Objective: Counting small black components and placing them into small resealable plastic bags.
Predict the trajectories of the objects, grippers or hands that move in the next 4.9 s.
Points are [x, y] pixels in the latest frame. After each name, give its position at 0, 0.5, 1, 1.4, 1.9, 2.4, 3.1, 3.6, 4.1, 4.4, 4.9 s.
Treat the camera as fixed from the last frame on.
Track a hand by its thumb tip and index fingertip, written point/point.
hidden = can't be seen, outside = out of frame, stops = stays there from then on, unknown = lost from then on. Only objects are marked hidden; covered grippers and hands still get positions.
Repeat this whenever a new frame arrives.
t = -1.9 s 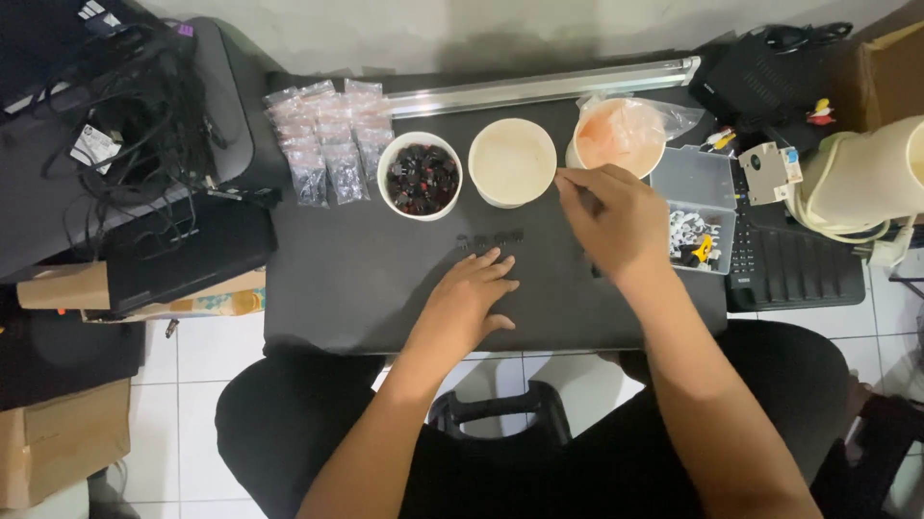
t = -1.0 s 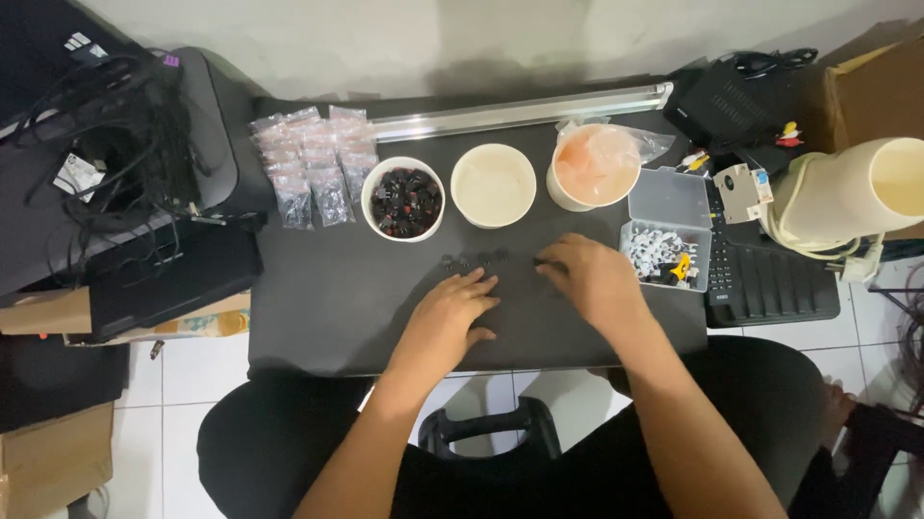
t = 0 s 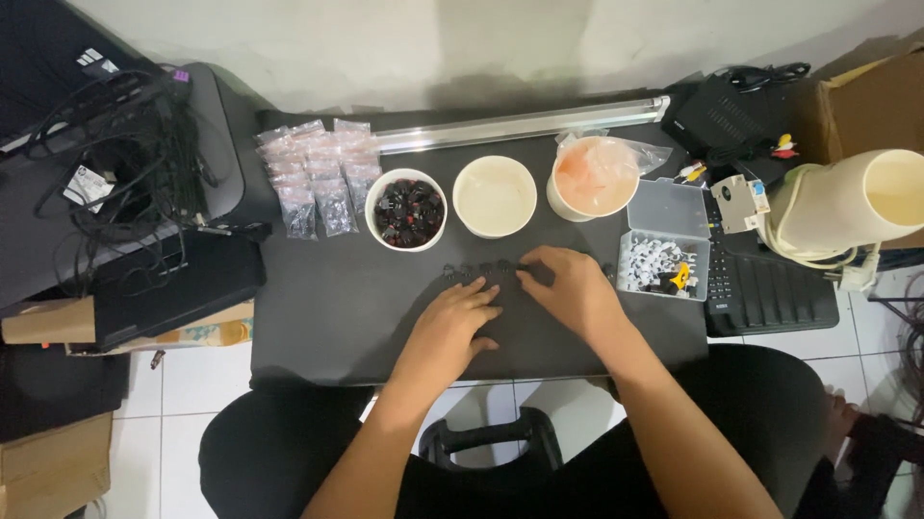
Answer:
small black component: hidden hidden hidden hidden hidden hidden [585, 278] [561, 303] [525, 302] stops
left hand: [507, 341]/[502, 306] [506, 339]/[501, 305] [509, 337]/[502, 305] [512, 339]/[505, 305] [513, 337]/[505, 302] [513, 337]/[504, 302] [516, 341]/[505, 307] [503, 349]/[505, 317] [481, 339]/[477, 309] stops
right hand: [521, 276]/[523, 264] [539, 269]/[535, 258] [538, 266]/[534, 259] [532, 264]/[528, 262] [529, 265]/[528, 259] [529, 272]/[527, 259] [597, 289]/[587, 272] [567, 310]/[564, 299] [541, 299]/[537, 289] [528, 309]/[523, 302] [524, 314]/[521, 301]

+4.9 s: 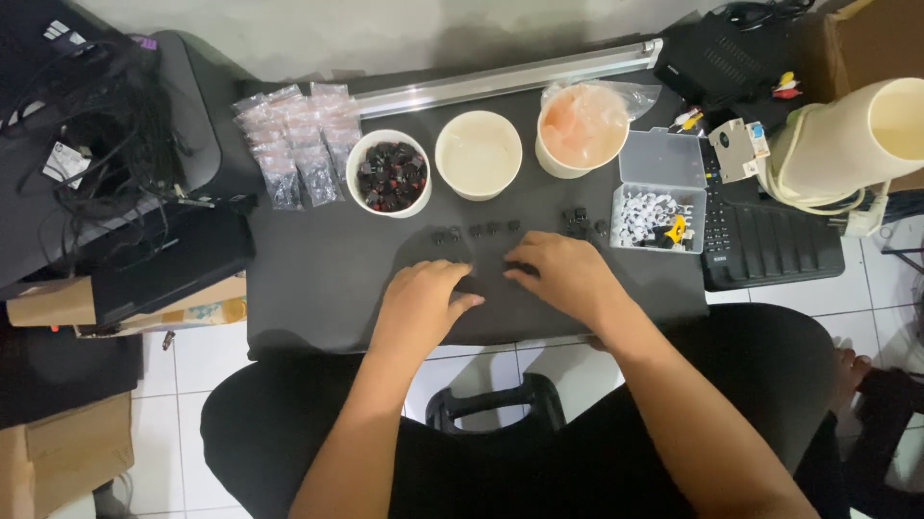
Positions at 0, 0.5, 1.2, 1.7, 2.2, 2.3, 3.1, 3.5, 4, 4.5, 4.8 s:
small black component: [511, 265] [503, 268] [501, 271] [491, 267] [478, 267] [473, 265] [457, 263] [442, 262] stops
left hand: [474, 300]/[467, 271] [472, 299]/[467, 269] [472, 298]/[466, 270] [475, 290]/[471, 264] [475, 274]/[472, 269] [468, 272]/[466, 268] [457, 272]/[453, 264] [442, 270]/[437, 261] [441, 269]/[436, 255] [446, 273]/[439, 255] [489, 286]/[487, 276]
right hand: [514, 273]/[511, 261] [506, 275]/[501, 265] [508, 273]/[506, 269] [503, 265]/[502, 259] [521, 256]/[521, 252] [522, 256]/[521, 252] [519, 253]/[519, 250] [518, 257]/[519, 254] [516, 260]/[516, 255] [528, 252]/[529, 247] [585, 233]/[587, 215]

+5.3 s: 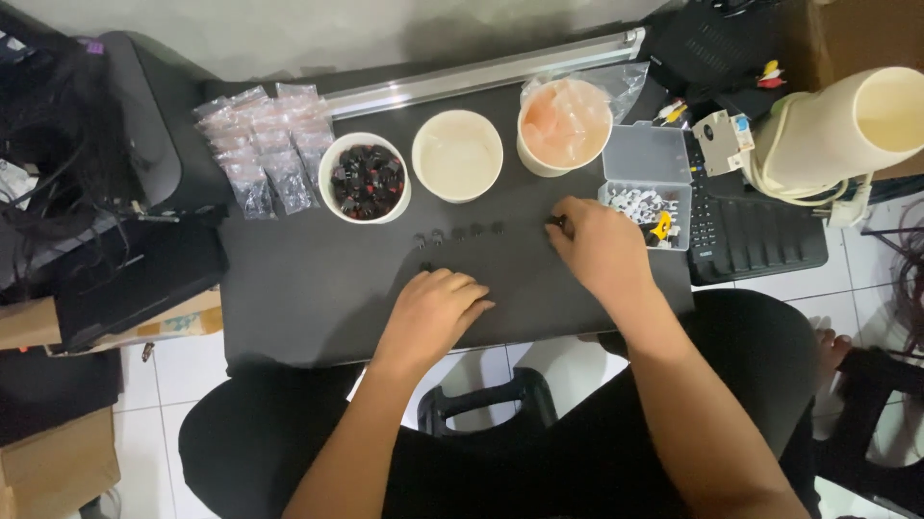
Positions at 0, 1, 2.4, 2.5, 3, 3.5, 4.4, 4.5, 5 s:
small black component: [556, 222] [483, 262] [449, 260] stops
small black component: hidden hidden hidden hidden [554, 233] [512, 258] [474, 267] [473, 265] [466, 260]
left hand: [487, 304]/[486, 296] [448, 289]/[446, 271] [421, 282]/[416, 265] [420, 282]/[414, 267] [444, 282]/[436, 266] [446, 282]/[439, 266] [437, 282]/[429, 269] stops
right hand: [558, 230]/[560, 215] [488, 277]/[483, 255] [450, 267]/[448, 258] [450, 266]/[448, 257] [555, 243]/[556, 227] [514, 263]/[507, 252] [481, 272]/[480, 266] [478, 270]/[475, 264] [475, 262]/[475, 258]

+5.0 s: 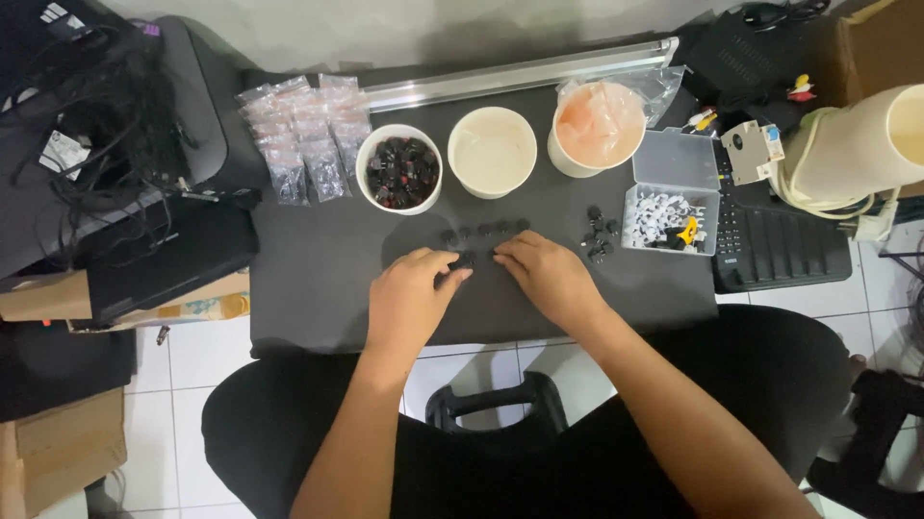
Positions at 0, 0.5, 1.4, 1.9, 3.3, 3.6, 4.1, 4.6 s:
small black component: hidden hidden [593, 236] [535, 252] [511, 252] stops
left hand: [463, 274]/[454, 261] [462, 274]/[454, 260] [484, 273]/[475, 261] [483, 271]/[472, 259] [477, 276]/[467, 262] [477, 273]/[468, 258] [476, 272]/[467, 258] [497, 264]/[496, 254]
right hand: [500, 257]/[500, 254] [496, 257]/[494, 253] [598, 245]/[597, 228] [545, 257]/[538, 247] [518, 258]/[515, 250] [519, 255]/[514, 250] [513, 257]/[510, 251] [585, 229]/[584, 222]

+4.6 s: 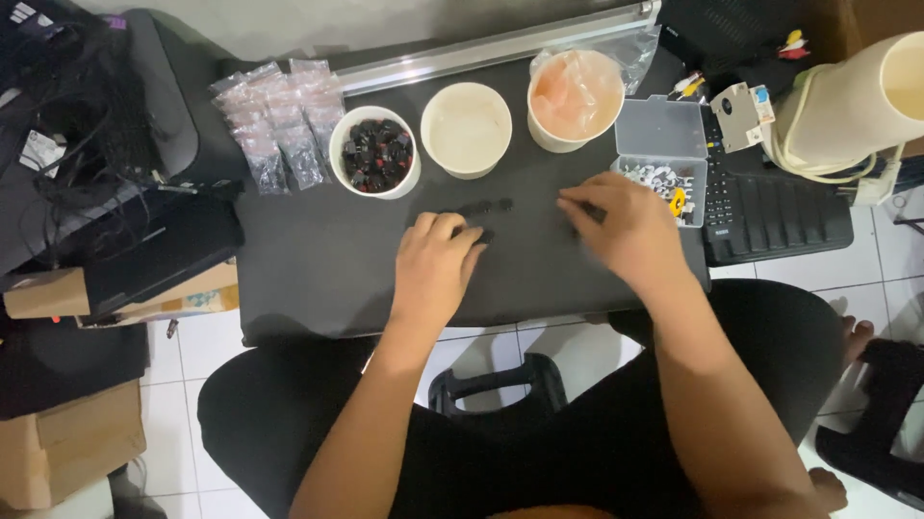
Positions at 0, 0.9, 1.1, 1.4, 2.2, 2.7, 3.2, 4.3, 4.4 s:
small black component: hidden [547, 238] [517, 232] stops
left hand: [478, 245]/[476, 234] [491, 237]/[485, 232] [482, 239]/[476, 234] [473, 237]/[467, 233] [454, 237]/[448, 230] [469, 240]/[460, 232] [482, 242]/[473, 234] [475, 246]/[468, 237] [473, 245]/[466, 237]
right hand: [565, 205]/[565, 198] [554, 240]/[555, 235] [521, 235]/[521, 228] [516, 230]/[519, 224] [516, 234]/[517, 227] [580, 209]/[571, 184] [578, 249]/[562, 191] [562, 212]/[556, 203] [542, 220]/[541, 207]

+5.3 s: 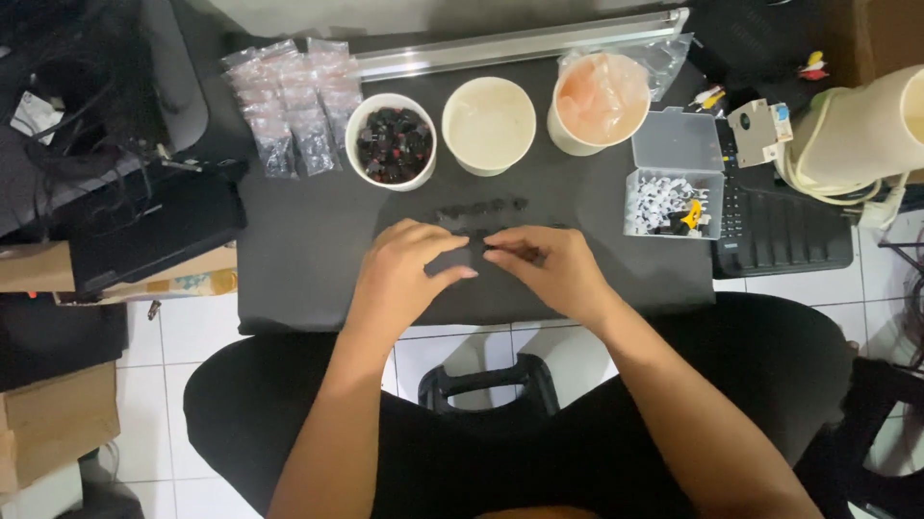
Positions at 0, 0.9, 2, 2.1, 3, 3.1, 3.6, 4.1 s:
small black component: [488, 248] [442, 264] hidden hidden [446, 262] [444, 264] [446, 264] hidden
small black component: [549, 241] [549, 241] [550, 245] [549, 245] [473, 261] [473, 262] [468, 262] hidden
left hand: [466, 272]/[467, 246] [425, 282]/[424, 264] [484, 276]/[482, 264] [482, 276]/[482, 264] [437, 269]/[441, 267] [437, 272]/[440, 267] [441, 270]/[443, 267] [470, 270]/[467, 256]
right hand: [492, 258]/[487, 242] [455, 263]/[449, 260] [557, 251]/[555, 242] [561, 251]/[559, 242] [478, 266]/[475, 263] [477, 263]/[474, 262] [474, 267]/[473, 264] [553, 242]/[556, 223]

